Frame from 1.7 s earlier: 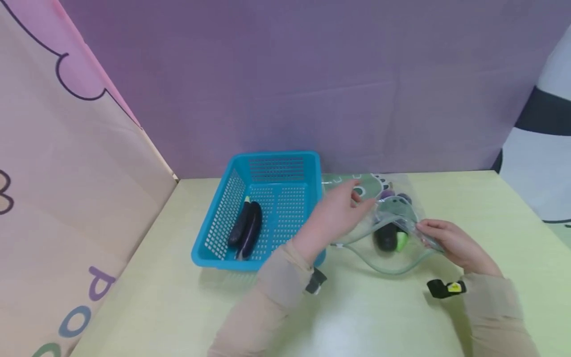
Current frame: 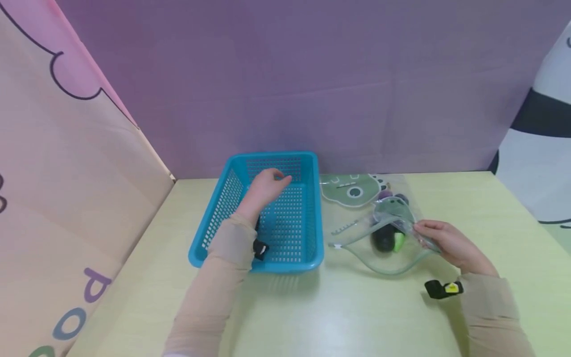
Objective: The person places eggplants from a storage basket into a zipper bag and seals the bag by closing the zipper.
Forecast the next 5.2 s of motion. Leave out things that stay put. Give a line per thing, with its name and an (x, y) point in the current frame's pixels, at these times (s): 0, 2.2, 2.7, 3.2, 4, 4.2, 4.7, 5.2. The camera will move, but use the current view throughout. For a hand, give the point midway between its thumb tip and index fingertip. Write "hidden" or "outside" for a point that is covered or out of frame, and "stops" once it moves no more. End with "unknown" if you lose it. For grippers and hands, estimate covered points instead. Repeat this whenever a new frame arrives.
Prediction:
left hand: (289, 177) (256, 208) (254, 209) (256, 210) (258, 212) (261, 214) (264, 218) (266, 227)

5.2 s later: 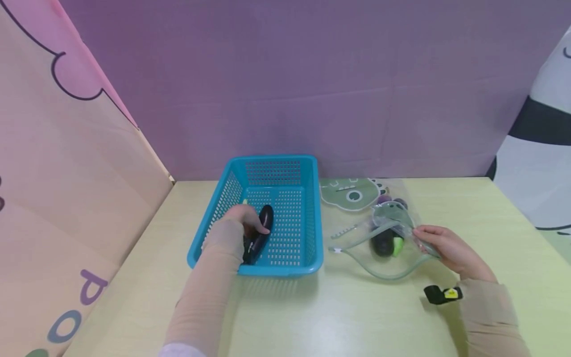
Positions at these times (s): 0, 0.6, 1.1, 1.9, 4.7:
long glossy purple eggplant: (261, 234) (263, 233) (264, 223) (270, 204) (326, 196)
left hand: (266, 230) (268, 233) (268, 213) (274, 197) (328, 184)

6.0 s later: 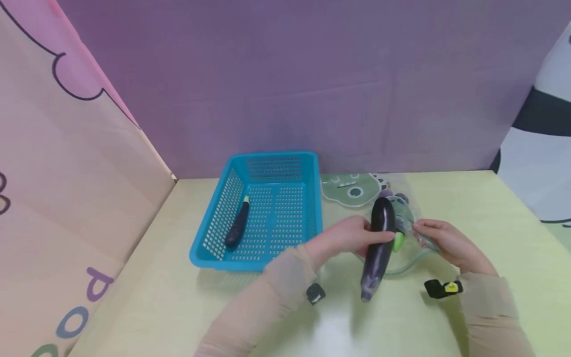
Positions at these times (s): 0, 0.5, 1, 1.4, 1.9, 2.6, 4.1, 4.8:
long glossy purple eggplant: (379, 247) (370, 265) (371, 268) (375, 269) (376, 267) (378, 265) (368, 254) (367, 251)
left hand: (387, 239) (381, 260) (379, 268) (382, 269) (384, 263) (387, 262) (371, 252) (374, 251)

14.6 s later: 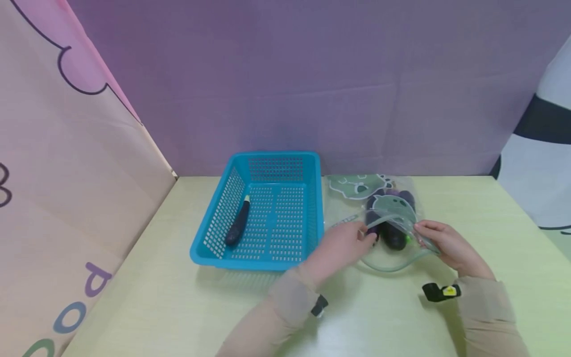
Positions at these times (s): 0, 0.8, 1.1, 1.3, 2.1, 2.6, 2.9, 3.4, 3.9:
left hand: (373, 235) (359, 219) (353, 210) (349, 203) (317, 180) (290, 176) (277, 179) (267, 184) (255, 183)

